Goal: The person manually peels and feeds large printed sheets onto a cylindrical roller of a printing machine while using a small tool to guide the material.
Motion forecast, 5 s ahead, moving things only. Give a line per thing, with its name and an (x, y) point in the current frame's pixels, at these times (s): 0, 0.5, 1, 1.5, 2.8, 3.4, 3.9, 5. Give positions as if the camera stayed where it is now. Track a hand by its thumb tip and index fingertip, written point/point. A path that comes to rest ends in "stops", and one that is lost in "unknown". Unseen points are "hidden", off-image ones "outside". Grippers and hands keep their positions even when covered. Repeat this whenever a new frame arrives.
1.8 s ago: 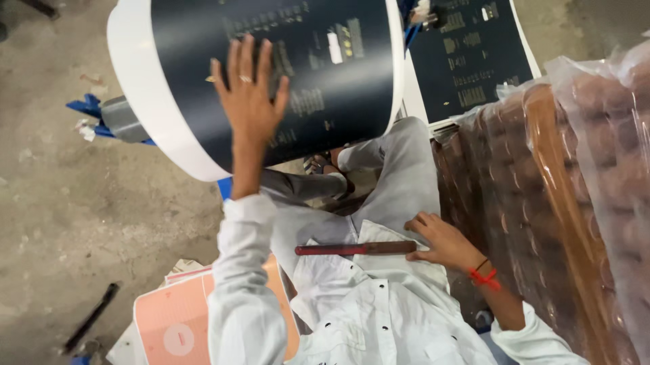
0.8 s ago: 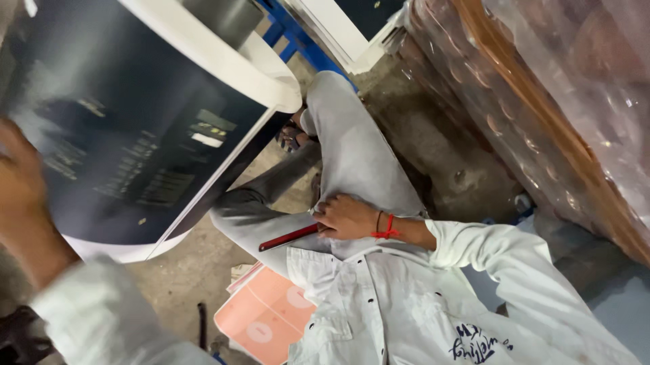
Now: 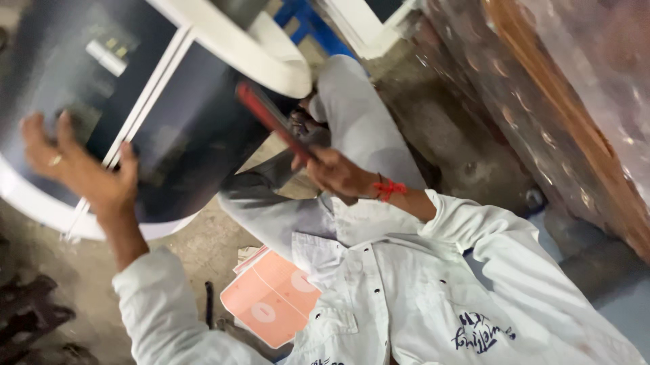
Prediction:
red knife with wooden handle: (292, 140) (246, 111) (259, 91) (267, 32) (271, 86) (244, 113) (264, 48) (269, 53)
dark printed sheets: (147, 112) (157, 130) (164, 93) (157, 93) (159, 100) (160, 100) (159, 101) (147, 77)
left hand: (126, 144)/(69, 118) (157, 123)/(92, 100) (77, 71)/(45, 38) (103, 82)/(58, 53) (132, 111)/(94, 74) (119, 100)/(78, 70) (121, 98)/(85, 67) (91, 88)/(57, 58)
right hand: (311, 166)/(300, 172) (242, 110)/(242, 132) (268, 91)/(254, 110) (266, 38)/(264, 32) (258, 83)/(260, 86) (242, 122)/(246, 122) (253, 51)/(259, 56) (260, 59)/(260, 62)

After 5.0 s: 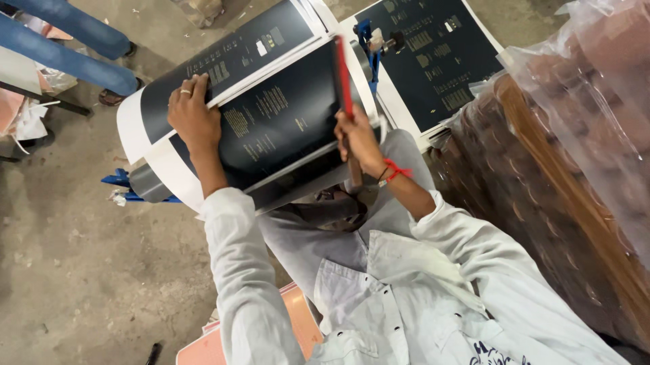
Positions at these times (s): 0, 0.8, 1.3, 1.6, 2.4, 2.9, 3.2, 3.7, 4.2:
red knife with wooden handle: (347, 112) (305, 167) (358, 99) (343, 113) (330, 137) (321, 130) (344, 117) (348, 98) (325, 166)
left hand: (206, 101)/(202, 73) (242, 149)/(229, 120) (221, 96)/(216, 65) (231, 112)/(225, 81) (240, 144)/(235, 110) (220, 82)/(202, 63) (227, 60)/(207, 52) (241, 101)/(219, 75) (260, 153)/(243, 122)
right hand: (340, 113)/(337, 117) (294, 163)/(296, 169) (349, 99)/(345, 101) (332, 109)/(329, 113) (322, 126)/(317, 130) (318, 136)/(314, 140) (338, 120)/(334, 123) (340, 96)/(337, 100) (320, 171)/(319, 174)

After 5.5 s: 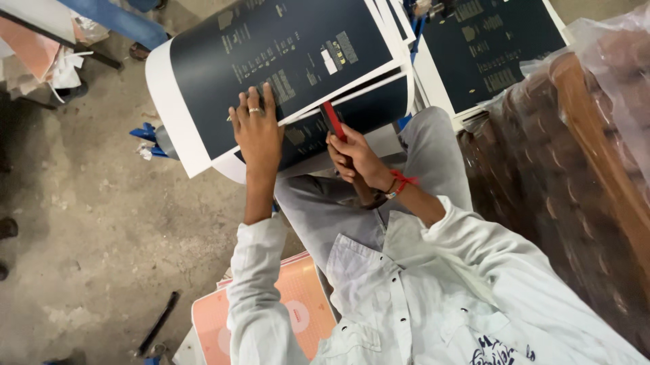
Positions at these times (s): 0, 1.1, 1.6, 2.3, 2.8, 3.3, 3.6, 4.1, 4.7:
red knife with wooden handle: (341, 140) (399, 83) (329, 143) (386, 94) (382, 103) (354, 146) (349, 142) (401, 94) (339, 134)
left hand: (287, 120)/(265, 86) (270, 92)/(256, 58) (276, 109)/(267, 77) (248, 49)/(236, 16) (270, 105)/(256, 70) (273, 132)/(268, 106) (287, 127)/(264, 96) (270, 93)/(252, 54) (298, 118)/(263, 89)
right hand: (333, 136)/(330, 143) (391, 78)/(386, 83) (321, 141)/(318, 144) (377, 87)/(371, 92) (372, 98)/(368, 103) (340, 149)/(339, 150) (336, 143)/(336, 147) (387, 86)/(377, 91) (327, 132)/(324, 139)

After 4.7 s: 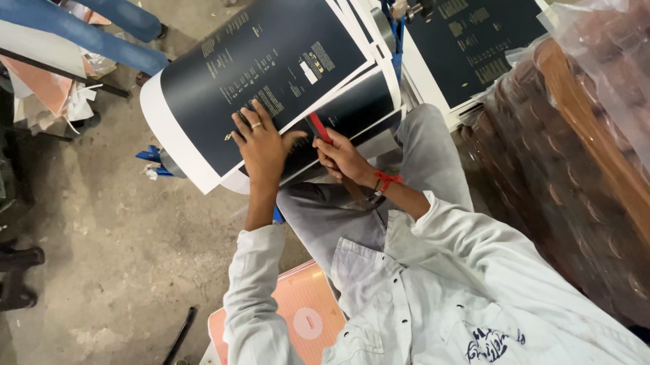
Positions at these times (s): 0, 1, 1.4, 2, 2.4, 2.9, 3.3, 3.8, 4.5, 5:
red knife with wooden handle: (327, 142) (324, 126) (341, 144) (412, 216) (404, 209) stops
dark printed sheets: (269, 89) (271, 83) (270, 86) (275, 99) (298, 126) (306, 142) (343, 157) (365, 158) (339, 172) (318, 169)
left hand: (290, 130)/(254, 105) (261, 111)/(247, 84) (267, 127)/(262, 106) (281, 139)/(278, 115) (310, 203)/(313, 176) (342, 231)/(336, 210) (227, 182)/(234, 187) (277, 222)/(282, 221) (269, 317)/(280, 265) (371, 232)/(367, 222)
right hand: (318, 141)/(316, 147) (315, 111)/(312, 117) (330, 131)/(328, 137) (432, 221)/(424, 204) (443, 68)/(418, 85) (403, 135)/(403, 115) (465, 180)/(460, 163) (493, 190)/(487, 182) (439, 187)/(428, 182) (402, 167)/(396, 167)

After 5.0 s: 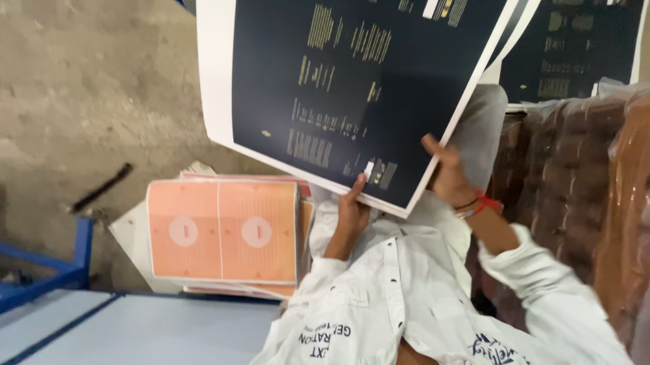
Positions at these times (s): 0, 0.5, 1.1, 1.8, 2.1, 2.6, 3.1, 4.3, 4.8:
red knife with wooden handle: (445, 177) (445, 177) (445, 177) (445, 177) (445, 177) (445, 177) (445, 177) (445, 177) (430, 190)
dark printed sheets: (345, 86) (345, 78) (299, 70) (343, 81) (343, 55) (382, 12) outside hidden hidden
white-backed stack of sheets: hidden hidden hidden hidden hidden hidden hidden (336, 18) (326, 71)
left hand: (361, 177)/(361, 165) (359, 164)/(352, 153) (246, 202)/(242, 195) (209, 227)/(206, 220) (186, 197)/(177, 192) (254, 126)/(252, 116) (269, 59)/(244, 42) (407, 149)/(407, 132) (391, 146)/(393, 134)
right hand: (434, 132)/(424, 128) outside (379, 109)/(376, 117) outside/(609, 3) outside outside outside (320, 172)/(320, 154) (424, 206)/(435, 188)

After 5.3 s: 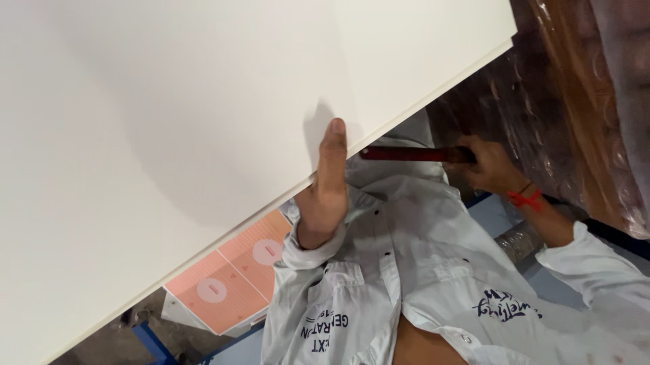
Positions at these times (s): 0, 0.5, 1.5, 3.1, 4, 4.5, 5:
red knife with wooden handle: (427, 154) (483, 91) (503, 107) hidden (381, 129) stops
white-backed stack of sheets: (213, 122) (221, 115) (232, 86) outside outside outside outside
left hand: (339, 136)/(335, 120) (345, 141)/(341, 135) (298, 146)/(308, 119) (311, 91)/(313, 85) (388, 88)/(392, 70) (341, 47)/(369, 20) (258, 19)/outside
right hand: (451, 161)/(456, 143) (501, 100)/(510, 94) (534, 95)/(586, 50) unknown

